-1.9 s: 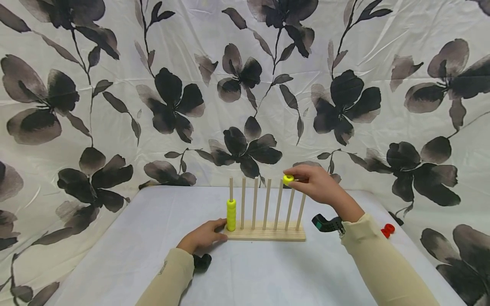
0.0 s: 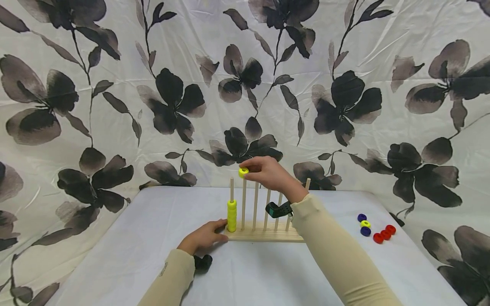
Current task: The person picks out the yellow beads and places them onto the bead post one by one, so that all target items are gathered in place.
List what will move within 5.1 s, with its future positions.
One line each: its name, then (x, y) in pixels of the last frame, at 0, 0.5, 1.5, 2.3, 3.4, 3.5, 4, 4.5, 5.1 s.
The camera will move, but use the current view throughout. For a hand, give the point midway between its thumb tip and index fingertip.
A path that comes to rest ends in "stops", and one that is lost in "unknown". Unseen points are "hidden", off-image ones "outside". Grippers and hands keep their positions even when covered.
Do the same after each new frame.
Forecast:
yellow bead: (243, 172) (235, 174) (232, 177) (232, 198) stops
right hand: (235, 172) (228, 173) (225, 176) (226, 176) (255, 174) (259, 173) (284, 173) (306, 179) (325, 192)

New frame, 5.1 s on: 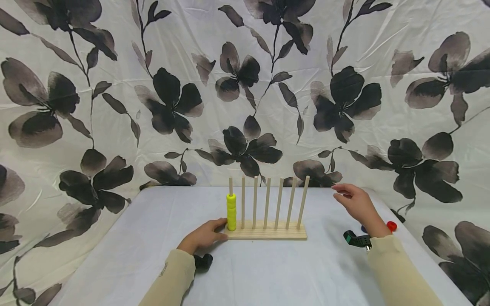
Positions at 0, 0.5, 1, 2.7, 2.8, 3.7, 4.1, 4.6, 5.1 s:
yellow bead: hidden hidden hidden (362, 212) (360, 210) (346, 202) (338, 195) (330, 187) (321, 179)
right hand: (325, 190) (336, 198) (345, 209) (350, 211) (349, 209) (332, 201) (326, 195) (320, 186) (310, 178)

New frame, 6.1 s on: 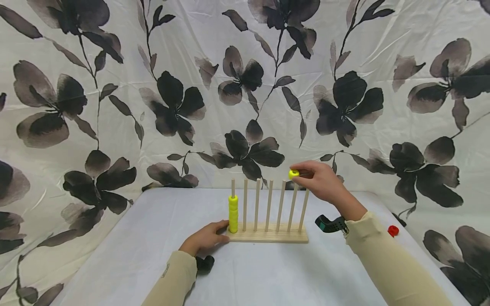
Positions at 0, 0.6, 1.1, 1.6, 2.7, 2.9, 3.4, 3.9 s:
yellow bead: (294, 173) (272, 174) (259, 175) (247, 175) (233, 176) (233, 177) (233, 193) (233, 193)
right hand: (284, 173) (262, 175) (250, 174) (239, 175) (226, 176) (225, 177) (226, 178) (229, 175)

